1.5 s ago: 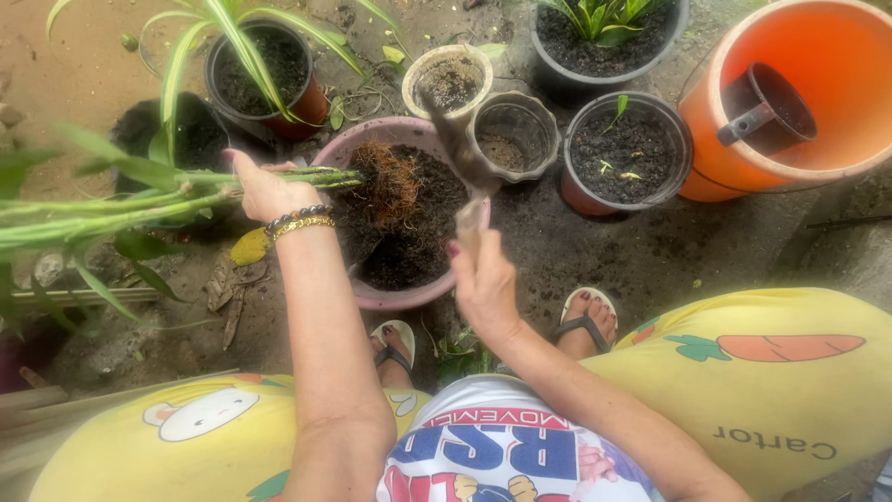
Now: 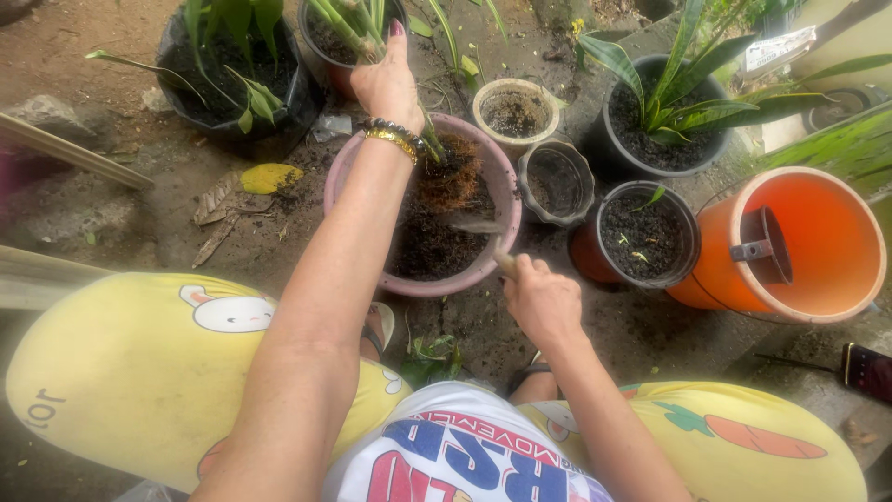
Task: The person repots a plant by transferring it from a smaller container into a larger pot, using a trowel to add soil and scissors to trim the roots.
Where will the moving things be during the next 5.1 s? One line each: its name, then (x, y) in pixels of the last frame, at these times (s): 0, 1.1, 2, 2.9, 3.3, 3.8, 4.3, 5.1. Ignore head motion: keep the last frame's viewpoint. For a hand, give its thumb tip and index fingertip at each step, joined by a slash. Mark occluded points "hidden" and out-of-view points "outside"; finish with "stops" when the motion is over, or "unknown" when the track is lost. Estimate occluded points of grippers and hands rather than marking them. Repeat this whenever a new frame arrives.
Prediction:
lucky bamboo bunch with orange roots: (371, 49) (408, 61) (320, 78) (279, 153) (282, 158) (288, 121) (305, 99) (309, 95)
wide trowel with wooden handle: (491, 234) (541, 218) (582, 210) (563, 202) (534, 216) (553, 202) (558, 196) (514, 225)
left hand: (395, 26)/(388, 41) (453, 68)/(436, 89) (368, 64)/(378, 99) (335, 128)/(357, 137) (332, 136)/(351, 143) (325, 98)/(341, 125) (335, 88)/(348, 121) (346, 91)/(356, 122)
right hand: (510, 273)/(524, 266) (518, 262)/(523, 268) (543, 258)/(536, 264) (524, 248)/(521, 250) (501, 259)/(506, 261) (538, 251)/(531, 265) (526, 259)/(525, 258) (510, 263)/(509, 266)

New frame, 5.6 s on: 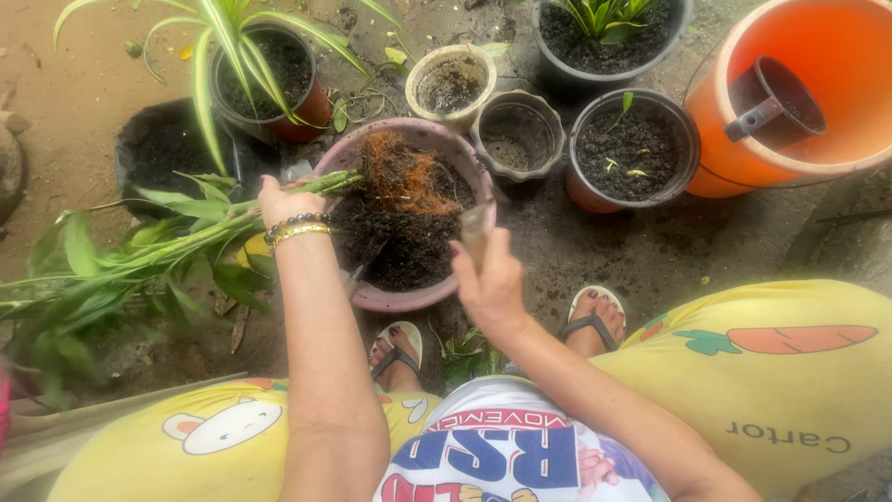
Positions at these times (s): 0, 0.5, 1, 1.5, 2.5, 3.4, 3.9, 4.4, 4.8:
lucky bamboo bunch with orange roots: (216, 231) (210, 236) (207, 237) (195, 197) (198, 178) (193, 149) (259, 139) (313, 131) (260, 92)
wide trowel with wooden handle: (477, 198) (447, 200) (479, 191) (479, 169) (471, 163) (453, 213) (476, 246) stops
left hand: (260, 179)/(284, 181) (281, 178)/(288, 192) (250, 185)/(274, 191) (221, 164)/(248, 186) (236, 165)/(260, 184) (251, 109)/(253, 130) unknown
right hand: (455, 241)/(468, 231) (441, 255)/(456, 255) (471, 249)/(484, 250) (456, 243)/(467, 241) (469, 226)/(476, 224) (467, 246)/(472, 243) (549, 271)/(572, 234) (870, 377)/outside (866, 371)/(875, 373)

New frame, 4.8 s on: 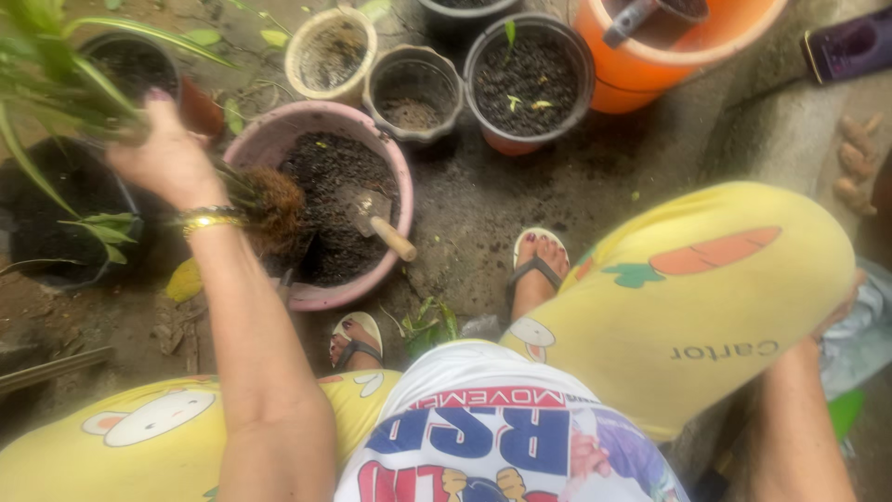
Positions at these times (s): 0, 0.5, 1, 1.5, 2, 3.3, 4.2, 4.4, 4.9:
lucky bamboo bunch with orange roots: (111, 123) (68, 158) (96, 168) (115, 164) (169, 193) (186, 198) (186, 154) (181, 153) (156, 158)
white-handled scissors: hidden hidden hidden (446, 254) (441, 228) (455, 210) (450, 208) (444, 211) (448, 235)
left hand: (157, 92)/(138, 103) (83, 92)/(106, 125) (114, 122)/(145, 151) (130, 118)/(168, 153) (196, 140)/(227, 155) (212, 143)/(241, 151) (199, 123)/(235, 155) (196, 126)/(229, 156) (176, 151)/(214, 180)
right hand: (795, 255)/(804, 254) (810, 244)/(825, 241) (838, 248)/(838, 227) (453, 264)/(442, 283) (440, 239)/(433, 251) (446, 229)/(442, 227) (448, 221)/(439, 231) (442, 231)/(436, 236) (456, 251)/(447, 260)

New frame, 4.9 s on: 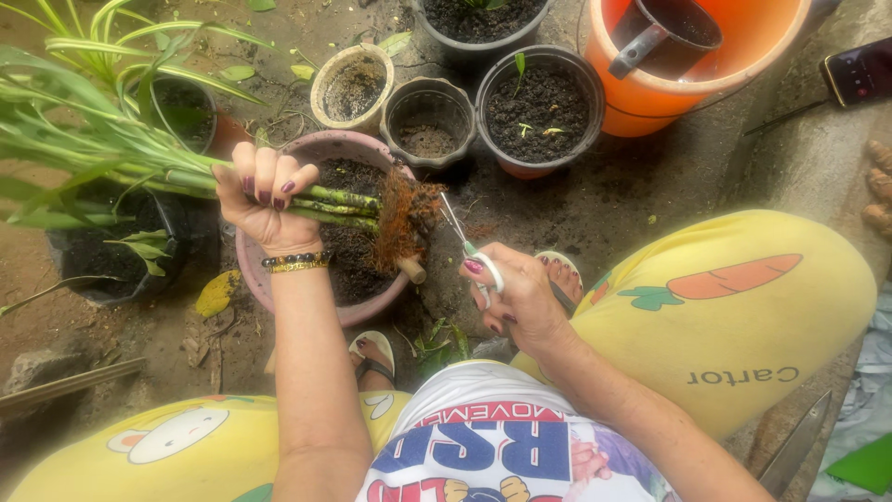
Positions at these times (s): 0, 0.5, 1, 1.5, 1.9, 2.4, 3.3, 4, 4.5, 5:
lucky bamboo bunch with orange roots: (192, 173) (206, 162) (204, 168) (208, 203) (199, 177) (193, 171) (185, 176) (283, 111) (270, 103) (290, 85)
white-handled scissors: (468, 248) (459, 253) (487, 246) (467, 240) (458, 228) (459, 240) (462, 263) (444, 226) (477, 245) (468, 224)
left hand: (210, 167)/(245, 193) (226, 178)/(255, 196) (216, 141)/(244, 171) (223, 143)/(246, 172) (216, 142)/(242, 172) (207, 140)/(233, 169) (208, 119)/(236, 138) (282, 63)/(318, 86) (258, 55)/(298, 93) (287, 36)/(331, 72)
right hand: (476, 264)/(467, 272) (462, 268)/(460, 276) (492, 262)/(479, 273) (481, 251)/(457, 268) (468, 238)/(449, 255) (463, 258)/(453, 265) (477, 293)/(493, 274) (454, 247)/(470, 220) (491, 270)/(508, 243) (485, 244)/(495, 213)

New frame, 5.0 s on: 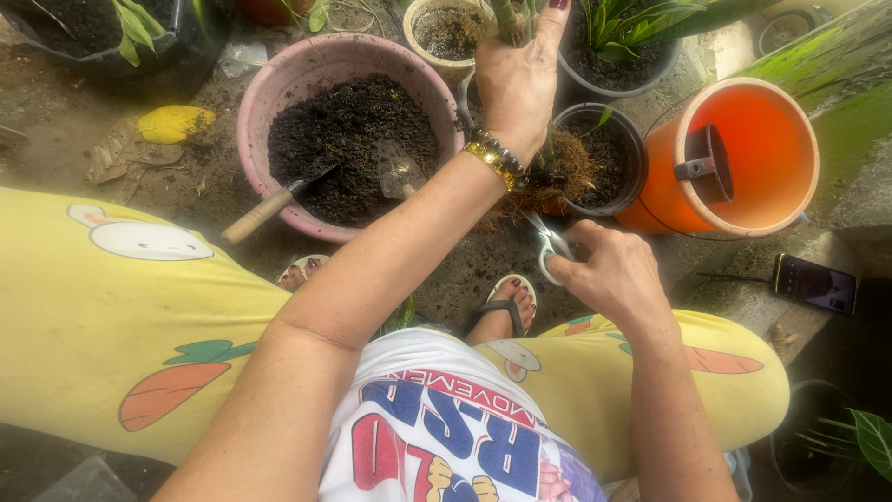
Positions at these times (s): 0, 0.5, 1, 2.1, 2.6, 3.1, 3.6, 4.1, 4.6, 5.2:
lucky bamboo bunch with orange roots: (513, 28) (518, 30) (508, 28) (319, 50) (308, 71) (339, 63) (353, 53) (376, 50) (402, 46) (421, 51)
white-handled scissors: (546, 238) (539, 241) (532, 246) (526, 250) (535, 221) (512, 231) (523, 243) (508, 235) (506, 244) (494, 253)
left hand: outside/(548, 48) (563, 3)/(558, 44) (550, 0)/(542, 46) (392, 36)/(398, 70) (374, 46)/(383, 82) (405, 43)/(407, 75) (421, 47)/(417, 75) (437, 55)/(433, 93) (450, 74)/(440, 101) (470, 105)/(446, 126)
right hand: (557, 263)/(568, 245) (550, 266)/(566, 249) (548, 271)/(557, 258) (515, 276)/(520, 266) (523, 234)/(525, 235) (505, 252)/(505, 244) (516, 257)/(505, 261) (499, 247)/(493, 249) (503, 254)/(487, 263) (488, 264)/(478, 269)

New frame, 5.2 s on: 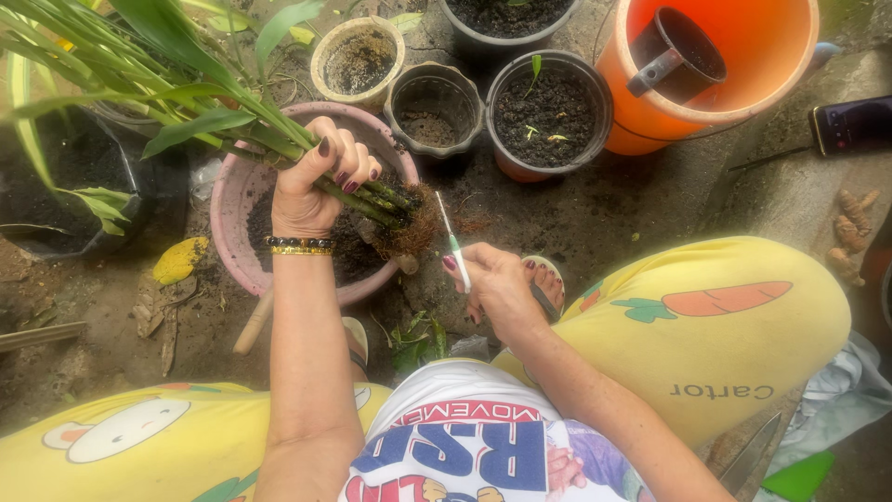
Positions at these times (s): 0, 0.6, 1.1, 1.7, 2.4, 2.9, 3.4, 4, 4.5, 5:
lucky bamboo bunch with orange roots: (244, 119) (229, 109) (251, 112) (288, 95) (318, 93) (201, 162) (204, 183) (211, 186) (214, 172) (211, 165)
white-handled scissors: (453, 244) (463, 236) (433, 259) (433, 255) (424, 235) (482, 223) (451, 220) (444, 229) (444, 227) (458, 219)
left hand: (320, 139)/(321, 164) (294, 92)/(293, 109) (294, 89)/(262, 106) (321, 74)/(298, 72) (369, 82)/(345, 67) (267, 119)/(278, 131) (253, 130)/(274, 151) (265, 134)/(282, 154) (284, 119)/(293, 138) (283, 112)/(288, 129)
right hand: (450, 260)/(448, 266) (464, 248)/(458, 263) (434, 268)/(436, 276) (442, 268)/(439, 275) (425, 252)/(431, 255) (480, 236)/(477, 248) (454, 248)/(456, 230) (442, 256)/(451, 245) (440, 255)/(453, 245) (449, 243)/(457, 233)

